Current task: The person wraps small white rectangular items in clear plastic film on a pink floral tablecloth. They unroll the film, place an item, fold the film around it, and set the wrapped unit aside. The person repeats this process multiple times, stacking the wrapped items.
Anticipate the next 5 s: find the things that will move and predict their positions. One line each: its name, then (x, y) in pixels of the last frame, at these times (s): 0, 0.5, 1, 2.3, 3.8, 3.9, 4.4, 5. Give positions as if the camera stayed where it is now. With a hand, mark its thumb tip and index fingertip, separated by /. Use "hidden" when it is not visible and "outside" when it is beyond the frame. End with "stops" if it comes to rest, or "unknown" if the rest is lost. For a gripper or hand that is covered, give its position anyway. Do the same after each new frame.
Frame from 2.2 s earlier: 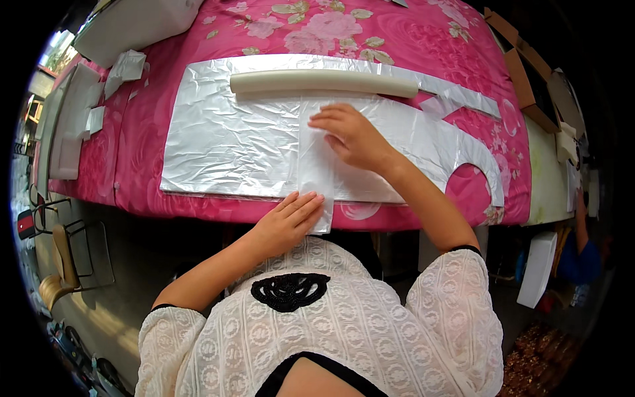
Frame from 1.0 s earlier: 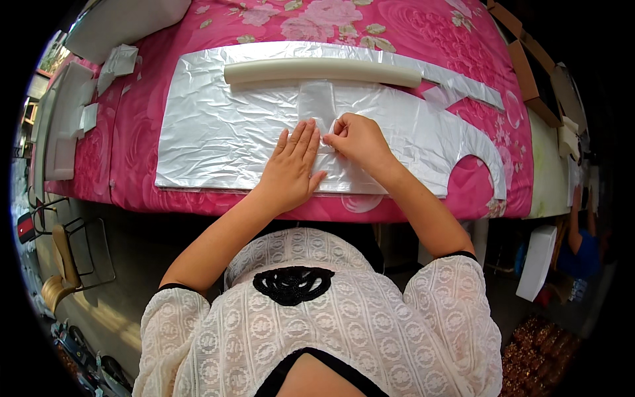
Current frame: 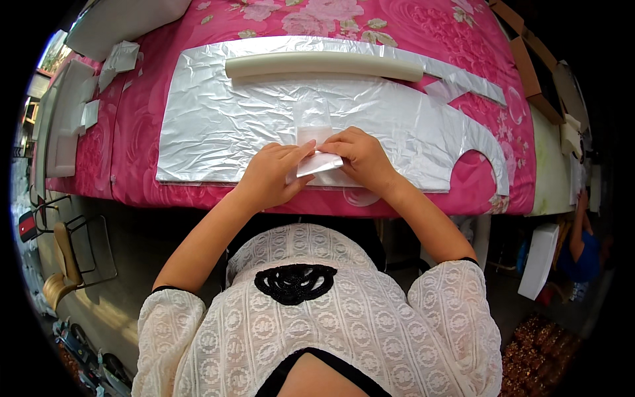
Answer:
folded white plastic apron: (316, 149) (312, 122) stops
left hand: (302, 172)/(311, 146) (300, 134)/(279, 104) (307, 136)/(309, 104) (303, 218)/(306, 178) (257, 177)/(249, 157) (250, 169)/(243, 150) (248, 158)/(245, 147) (250, 157)/(246, 149)
right hand: (334, 154)/(324, 147) (324, 125)/(334, 138) (324, 122)/(336, 137) (339, 142)/(348, 137) stops

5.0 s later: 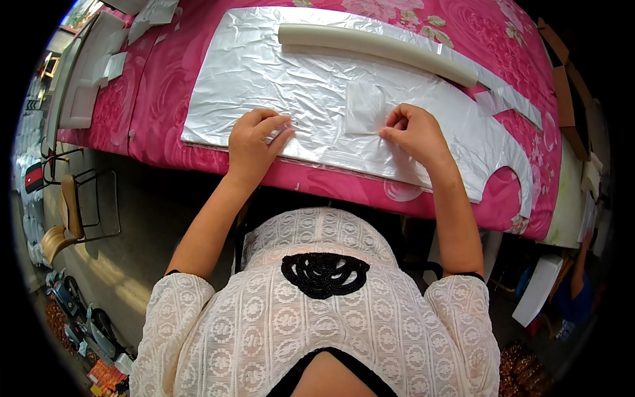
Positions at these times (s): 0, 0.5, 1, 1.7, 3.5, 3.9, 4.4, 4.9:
cream rolling tube: (382, 46) (382, 46) (382, 46) (382, 46) (385, 110) (413, 131) stops
folded white plastic apron: (365, 108) (366, 108) (368, 108) (365, 109) outside stops
thin white plastic apron: hidden hidden hidden hidden (381, 83) (381, 109) (404, 106) (351, 108)
left hand: (290, 130)/(287, 120) (279, 163)/(284, 143) (106, 238)/(102, 241) (218, 216)/(224, 195) (393, 164)/(398, 113) (414, 179)/(424, 152) (432, 172)/(438, 148) (261, 92)/(261, 92)
right hand: (386, 132)/(393, 128) (386, 133)/(394, 129) (390, 132)/(398, 129) (374, 102)/(375, 80) (416, 154)/(423, 122) (514, 167)/(522, 161) (483, 168)/(489, 171) (399, 207)/(421, 203)

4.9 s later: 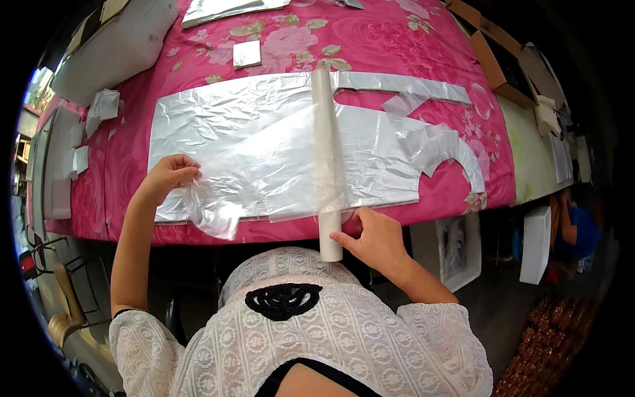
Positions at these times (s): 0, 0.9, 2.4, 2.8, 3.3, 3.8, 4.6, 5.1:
cream rolling tube: (327, 162) (329, 165) (329, 161) (308, 163) (184, 180) (166, 183) (237, 168) (247, 216)
thin white plastic apron: (278, 159) (278, 150) (250, 147) (245, 151) (181, 163) (168, 154) (244, 125) (260, 188)
left hand: (198, 168)/(198, 168) (315, 174)/(312, 139) (321, 172)/(318, 138) (257, 163)/(245, 126) (151, 244)/(151, 227) (180, 257)/(186, 230) (233, 214)/(243, 210) (232, 261)/(252, 256)
right hand: (334, 233)/(357, 222) (332, 175)/(343, 184) (269, 178)/(253, 154) (298, 192)/(283, 163) (190, 188)/(179, 168) (149, 168)/(165, 129) (216, 180)/(229, 163) (290, 100)/(290, 107)

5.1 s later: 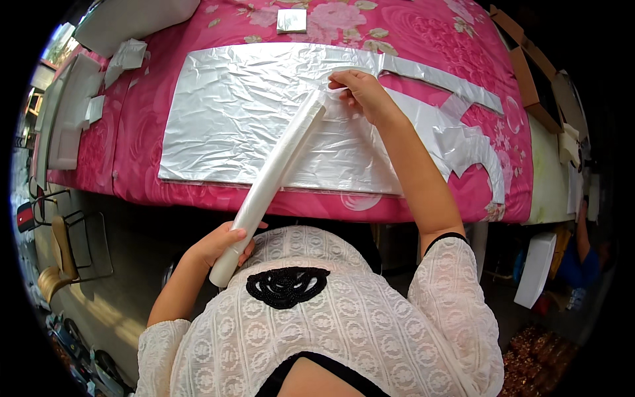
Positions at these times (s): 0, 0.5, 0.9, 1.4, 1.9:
cream rolling tube: (268, 186) (269, 187) (268, 215) (314, 141) (316, 146)
thin white plastic apron: (285, 159) (291, 153) (363, 108) (323, 107) (320, 112)
left hand: (246, 231)/(265, 228) (244, 244)/(259, 234) (219, 261)/(228, 240) (295, 202)/(313, 162) (309, 221)/(321, 173)
right hand: (333, 73)/(330, 80) (341, 85)/(342, 90) (415, 68)/(413, 70) (347, 65)/(347, 67) (331, 156)/(327, 125)

